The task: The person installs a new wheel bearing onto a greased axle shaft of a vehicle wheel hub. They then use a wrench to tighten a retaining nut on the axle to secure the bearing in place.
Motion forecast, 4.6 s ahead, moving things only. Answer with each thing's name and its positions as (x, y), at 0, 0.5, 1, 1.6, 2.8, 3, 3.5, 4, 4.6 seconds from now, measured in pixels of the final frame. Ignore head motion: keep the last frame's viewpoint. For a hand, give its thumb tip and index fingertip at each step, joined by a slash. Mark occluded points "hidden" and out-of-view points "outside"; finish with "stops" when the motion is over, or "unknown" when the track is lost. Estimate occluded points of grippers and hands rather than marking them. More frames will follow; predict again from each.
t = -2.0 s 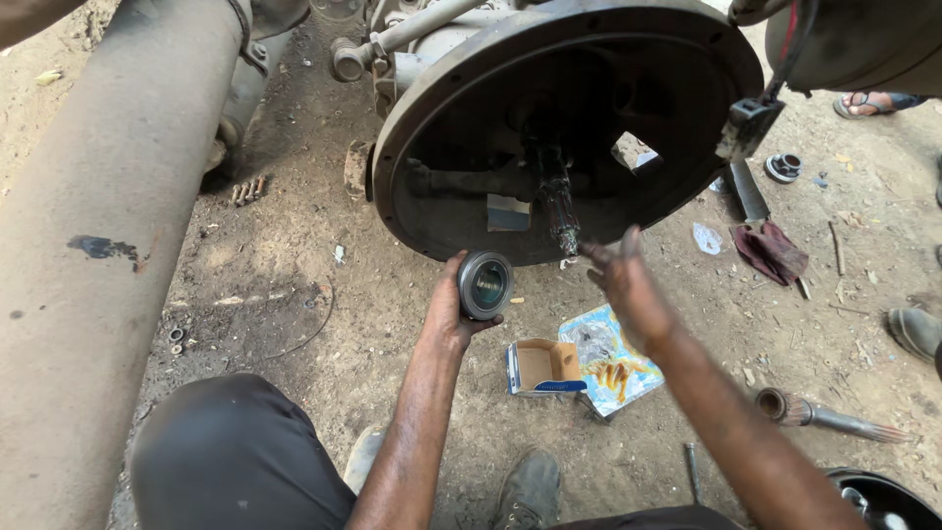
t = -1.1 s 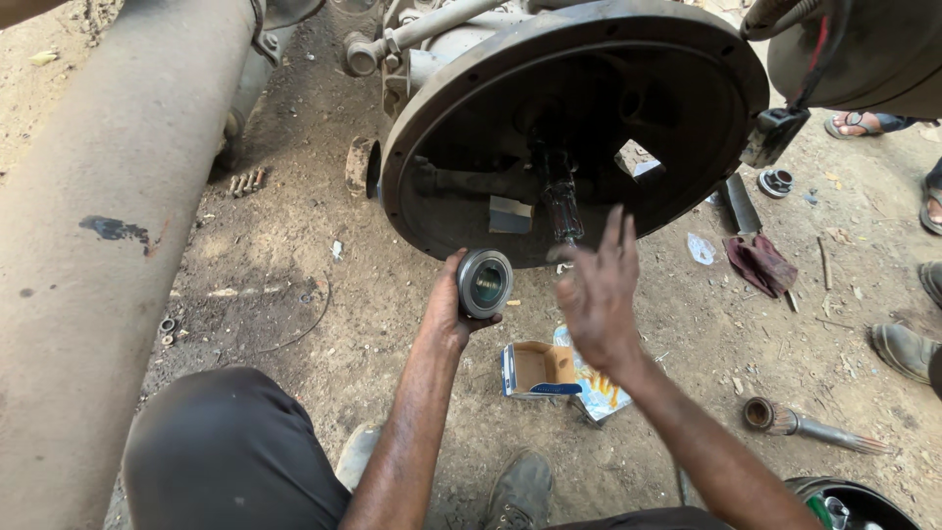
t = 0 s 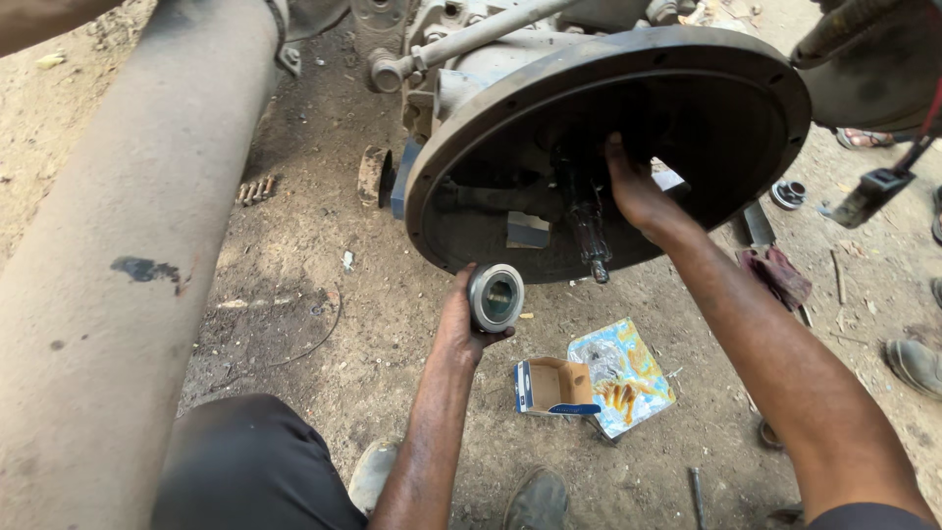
right hand: (615, 138)/(618, 138) (587, 168)/(569, 155) (604, 176)/(580, 176) (630, 186)/(594, 175) (652, 267)/(604, 227) (665, 265)/(615, 235) (634, 262)/(588, 229) (641, 301)/(609, 253) (626, 284)/(589, 260)

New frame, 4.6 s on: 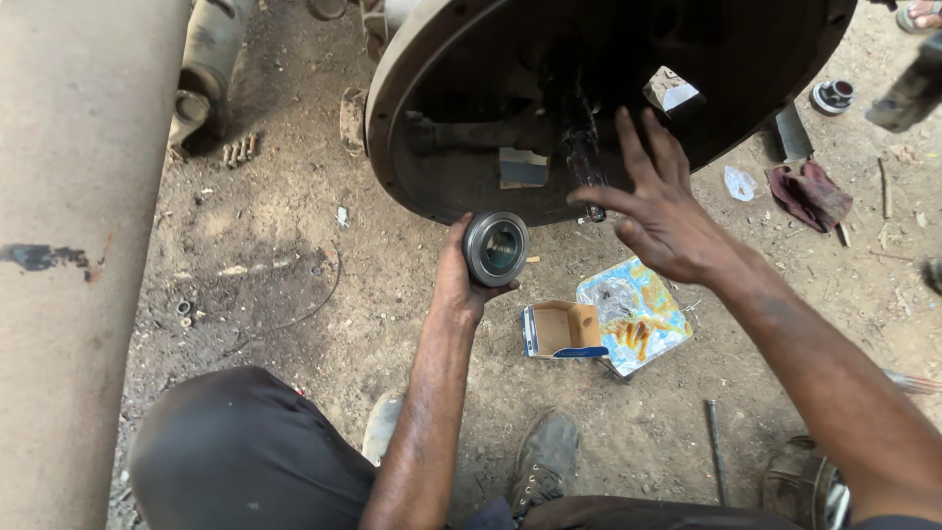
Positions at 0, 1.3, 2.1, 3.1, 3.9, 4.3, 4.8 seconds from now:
round steel bearing: (496, 247) (507, 244) (593, 274) (600, 264) (600, 245) (599, 250) (602, 276)
left hand: (463, 217)/(495, 223) (470, 211)/(508, 217) (617, 313)/(543, 189) (601, 310)/(555, 249) (575, 273)/(538, 217) (584, 268)/(534, 202) (640, 299)/(544, 232)
right hand: (616, 228)/(579, 203) (650, 197)/(641, 177) (632, 234)/(581, 244) (642, 221)/(591, 229) (596, 266)/(653, 199) (609, 277)/(641, 202) (631, 248)/(591, 256)

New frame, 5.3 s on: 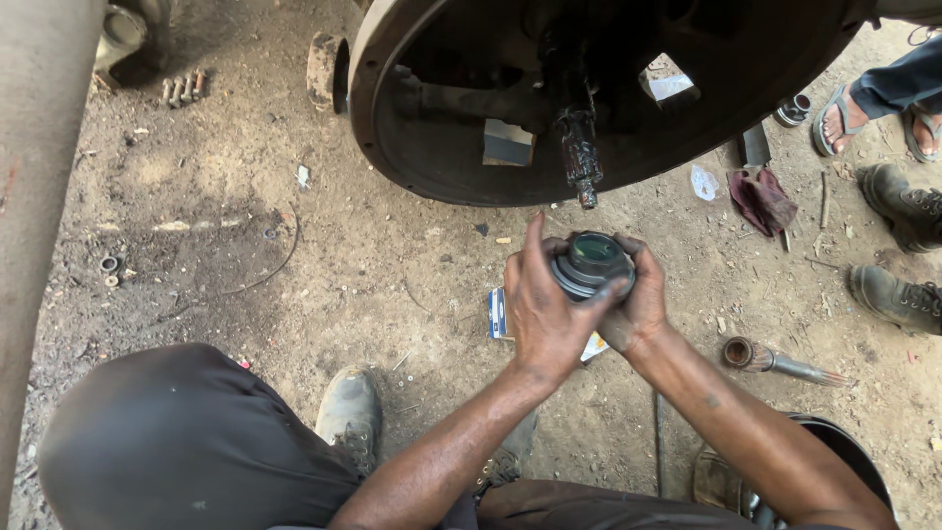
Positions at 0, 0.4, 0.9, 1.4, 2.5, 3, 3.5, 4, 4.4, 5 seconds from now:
round steel bearing: (592, 265) (605, 245) (608, 228) (610, 205) (614, 183) (615, 168) (611, 152) (610, 142) (607, 134) (607, 122)
left hand: (627, 292)/(534, 221) (571, 247)/(520, 203) (548, 227)/(531, 198) (545, 198)/(536, 170) (569, 201)/(559, 162) (573, 177)/(558, 150) (573, 167)/(557, 140) (568, 157)/(556, 134) (565, 150)/(554, 128) (557, 143)/(547, 128)
right hand: (624, 242)/(582, 243) (603, 265)/(661, 203) (574, 262)/(686, 185) (604, 224)/(696, 156) (625, 200)/(654, 149) (626, 184)/(657, 135) (627, 172)/(656, 128) (625, 166)/(653, 122) (623, 162)/(652, 120) (622, 151)/(651, 122)

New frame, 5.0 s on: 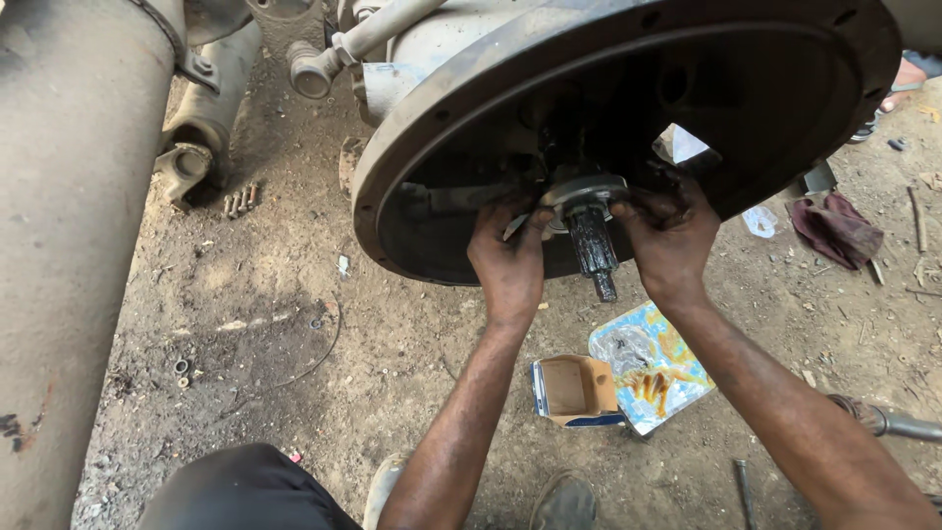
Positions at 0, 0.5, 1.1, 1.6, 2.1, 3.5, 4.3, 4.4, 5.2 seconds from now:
round steel bearing: (584, 194) (574, 186) (564, 184) (566, 178) (575, 184) stops
small blue and white cardboard box: (575, 390) (575, 390) (575, 390) (575, 390) (575, 390) (554, 388) (528, 343) (493, 331) (429, 324)
dark metal clutch fork: hidden hidden hidden hidden hidden (645, 409) (645, 409) (645, 409) (624, 425)
left hand: (545, 213)/(534, 200) (549, 213)/(511, 167) (542, 208)/(515, 170) (538, 204)/(522, 169) (527, 205)/(503, 169) (507, 349)/(520, 336) (492, 338)/(494, 337) (460, 328)/(460, 329) (420, 283)/(399, 290)
right hand: (617, 206)/(643, 175) (615, 197)/(643, 164) (619, 196)/(637, 150) (616, 192)/(632, 154) (650, 198)/(672, 159) (569, 453)/(566, 409) (583, 411)/(593, 404) (606, 416)/(627, 402) (607, 427)/(626, 399)

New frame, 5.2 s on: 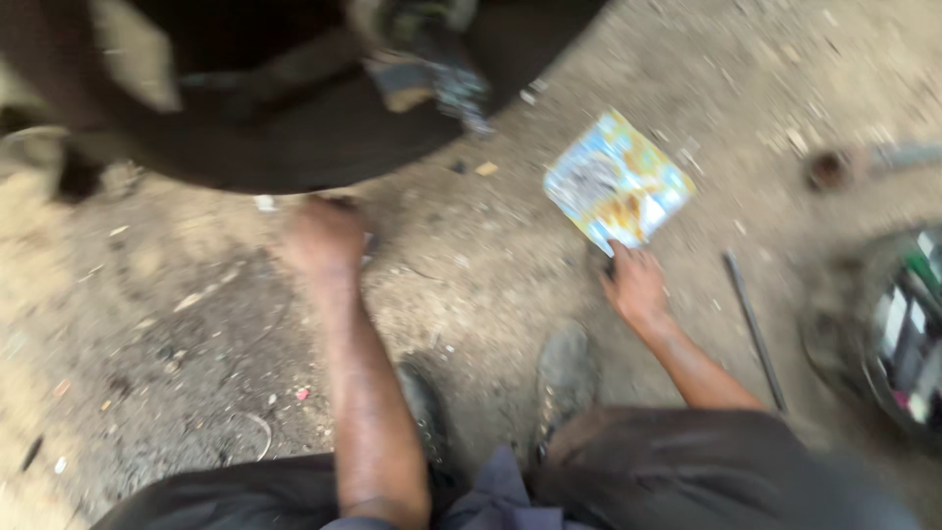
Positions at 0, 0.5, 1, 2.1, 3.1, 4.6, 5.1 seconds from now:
small blue and white cardboard box: (367, 237) (315, 248) stops
dark metal clutch fork: (606, 266) (606, 249) (548, 230) (315, 97) outside outside outside
left hand: (343, 201)/(328, 217) (451, 210)/(450, 219) (541, 227)/(535, 170) (438, 138)/(410, 79) outside outside outside
right hand: (599, 272)/(611, 238) (590, 262)/(604, 224) (613, 214)/(602, 164) (440, 112)/(447, 3) outside outside outside

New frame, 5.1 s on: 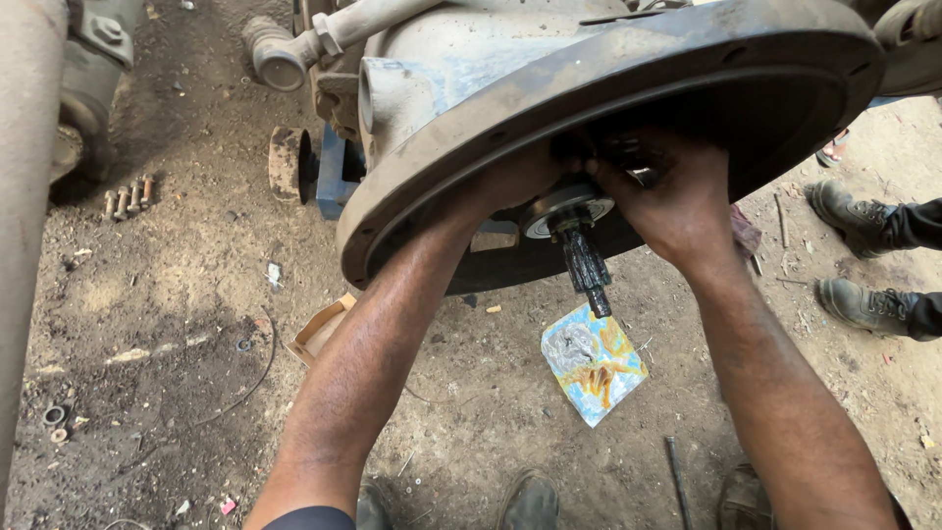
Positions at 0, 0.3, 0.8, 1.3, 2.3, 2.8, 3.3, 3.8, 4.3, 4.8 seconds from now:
dark metal clutch fork: (583, 153) (574, 157) (564, 158) (563, 164) (565, 163) (567, 162) (564, 167) (561, 164) (553, 164) (549, 165)
left hand: (580, 154)/(569, 134) (572, 148)/(562, 127) (538, 139)/(532, 145) (541, 164)/(529, 136) (544, 166)/(532, 133) (540, 164)/(527, 133) (545, 174)/(532, 141) (506, 167)/(507, 140) (518, 166)/(508, 143) (517, 165)/(507, 147)
right hand: (591, 163)/(604, 135) (585, 164)/(593, 138) (588, 168)/(591, 145) stops

